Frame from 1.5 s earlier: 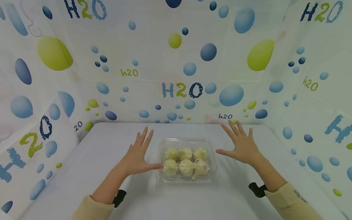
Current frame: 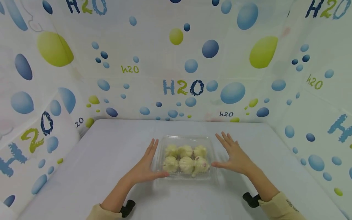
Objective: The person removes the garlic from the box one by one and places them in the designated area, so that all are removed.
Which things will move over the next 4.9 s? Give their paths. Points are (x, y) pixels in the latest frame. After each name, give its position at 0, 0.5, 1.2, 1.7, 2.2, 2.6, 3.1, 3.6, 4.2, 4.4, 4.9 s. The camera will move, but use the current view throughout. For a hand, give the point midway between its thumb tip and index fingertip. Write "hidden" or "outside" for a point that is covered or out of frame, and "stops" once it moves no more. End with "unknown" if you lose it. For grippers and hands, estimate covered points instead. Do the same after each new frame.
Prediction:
right hand: (210, 149) (207, 152) (204, 157) (202, 159) (201, 160) (199, 159) (199, 157) (200, 155) (199, 152) (198, 150) (197, 146)

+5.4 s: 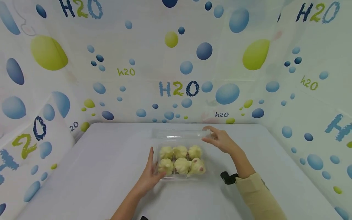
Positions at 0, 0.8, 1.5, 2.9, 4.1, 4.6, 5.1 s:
right hand: (198, 134) (199, 127) (200, 127) (199, 134) (184, 139) (177, 141) (169, 142)

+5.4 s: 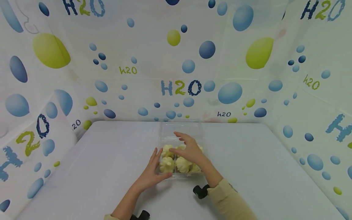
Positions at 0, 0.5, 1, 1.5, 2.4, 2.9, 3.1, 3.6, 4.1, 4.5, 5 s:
pale garlic bulb: (168, 151) (168, 151) (168, 151) (168, 151) (168, 151) (168, 151) (168, 151) (170, 149) (173, 145) (177, 143) (182, 140)
right hand: (167, 141) (162, 144) (161, 147) (161, 149) (162, 152) (163, 152) (162, 152) (164, 149) (168, 143) (172, 141) (177, 138)

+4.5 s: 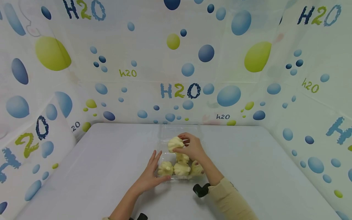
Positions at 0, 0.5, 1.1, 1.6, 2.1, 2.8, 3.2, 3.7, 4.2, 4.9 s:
pale garlic bulb: (176, 145) (181, 142) (188, 140) (197, 138) (205, 138) (213, 138) (218, 139) (220, 142) (221, 144) (221, 148)
right hand: (171, 143) (175, 140) (183, 138) (193, 137) (200, 136) (209, 137) (214, 137) (217, 140) (217, 142) (217, 146)

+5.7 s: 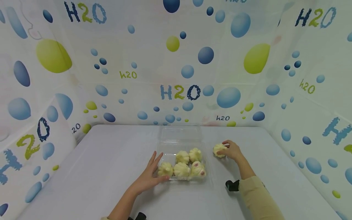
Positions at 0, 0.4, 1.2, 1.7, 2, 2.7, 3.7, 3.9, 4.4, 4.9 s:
right hand: (215, 148) (216, 147) (219, 143) (220, 141) (219, 139) (214, 138) (205, 138) (203, 138) (197, 139) (190, 140)

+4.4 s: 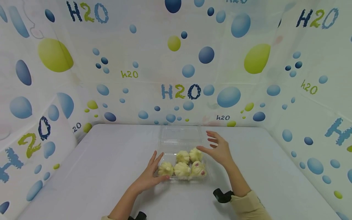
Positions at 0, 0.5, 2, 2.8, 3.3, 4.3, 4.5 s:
right hand: (198, 139) (191, 140) (177, 148) (171, 152) (171, 153) (170, 158) (170, 158)

